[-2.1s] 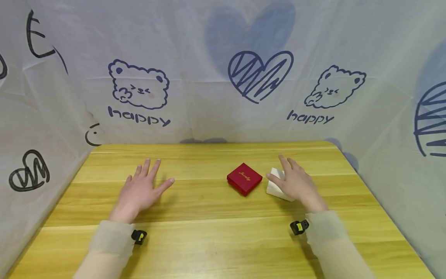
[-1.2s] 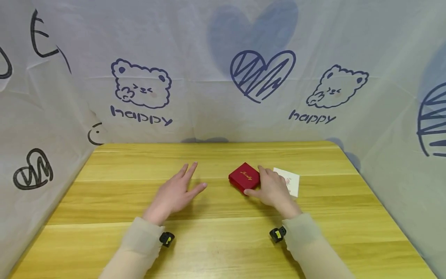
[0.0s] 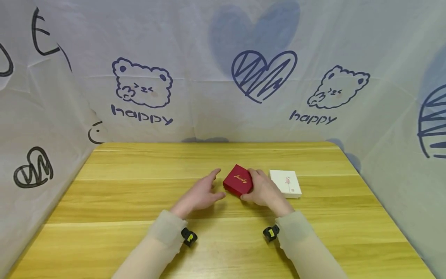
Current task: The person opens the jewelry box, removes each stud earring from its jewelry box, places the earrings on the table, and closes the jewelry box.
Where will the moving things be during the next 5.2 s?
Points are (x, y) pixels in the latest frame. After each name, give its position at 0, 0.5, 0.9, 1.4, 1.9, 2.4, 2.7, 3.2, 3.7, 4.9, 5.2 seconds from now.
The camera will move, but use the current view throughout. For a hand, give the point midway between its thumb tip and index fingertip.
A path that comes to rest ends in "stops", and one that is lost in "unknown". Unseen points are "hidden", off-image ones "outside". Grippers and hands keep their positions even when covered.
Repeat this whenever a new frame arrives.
red jewelry box lid with gold lettering: (239, 179) (236, 182) (233, 183) (225, 191) (218, 202) stops
left hand: (222, 178) (226, 180) (222, 181) (214, 188) (209, 199) (210, 204) stops
right hand: (242, 180) (240, 181) (237, 183) (231, 189) (225, 198) (226, 201) (226, 200) (223, 201) stops

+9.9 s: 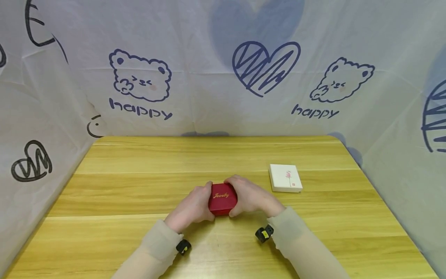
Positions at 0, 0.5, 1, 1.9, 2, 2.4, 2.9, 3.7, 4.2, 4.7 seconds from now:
red jewelry box lid with gold lettering: (222, 196) (222, 196) (223, 193) (222, 192) (223, 191) (224, 186) (225, 178) (238, 164) stops
red jewelry box base with black insert: (222, 213) (222, 213) (223, 212) (222, 210) (222, 209) (222, 204) (223, 197) stops
right hand: (224, 195) (223, 196) (225, 193) (225, 189) (225, 189) (226, 186) (227, 178) (239, 164) stops

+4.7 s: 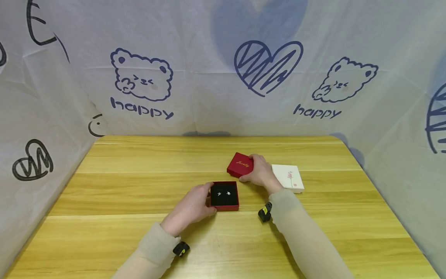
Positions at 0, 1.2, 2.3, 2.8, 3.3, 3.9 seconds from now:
silver star stud earring: (219, 194) (219, 194) (219, 194) (218, 194) (213, 191) (206, 188)
left hand: (214, 193) (214, 191) (219, 192) (218, 192) (217, 193) (206, 185)
right hand: (242, 166) (235, 184) (231, 191) stops

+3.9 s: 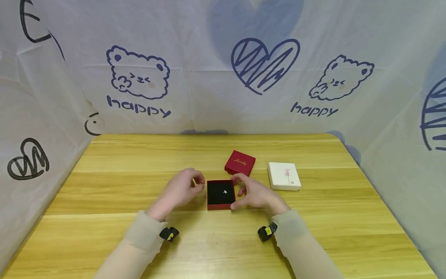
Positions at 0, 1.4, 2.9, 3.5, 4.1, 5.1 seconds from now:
silver star stud earring: (203, 186) (149, 179) stops
left hand: (203, 184) (154, 176) (200, 174) (220, 187) (223, 189) (222, 191)

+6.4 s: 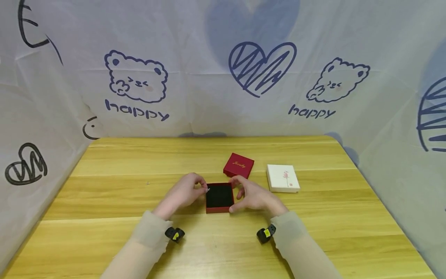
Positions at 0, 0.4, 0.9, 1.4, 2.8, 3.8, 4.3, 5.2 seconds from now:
silver star stud earring: (208, 189) (188, 186) (157, 181) (142, 184) hidden (140, 186) stops
left hand: (206, 187) (187, 182) (159, 178) (144, 181) (147, 173) (206, 185) (210, 188) (209, 193)

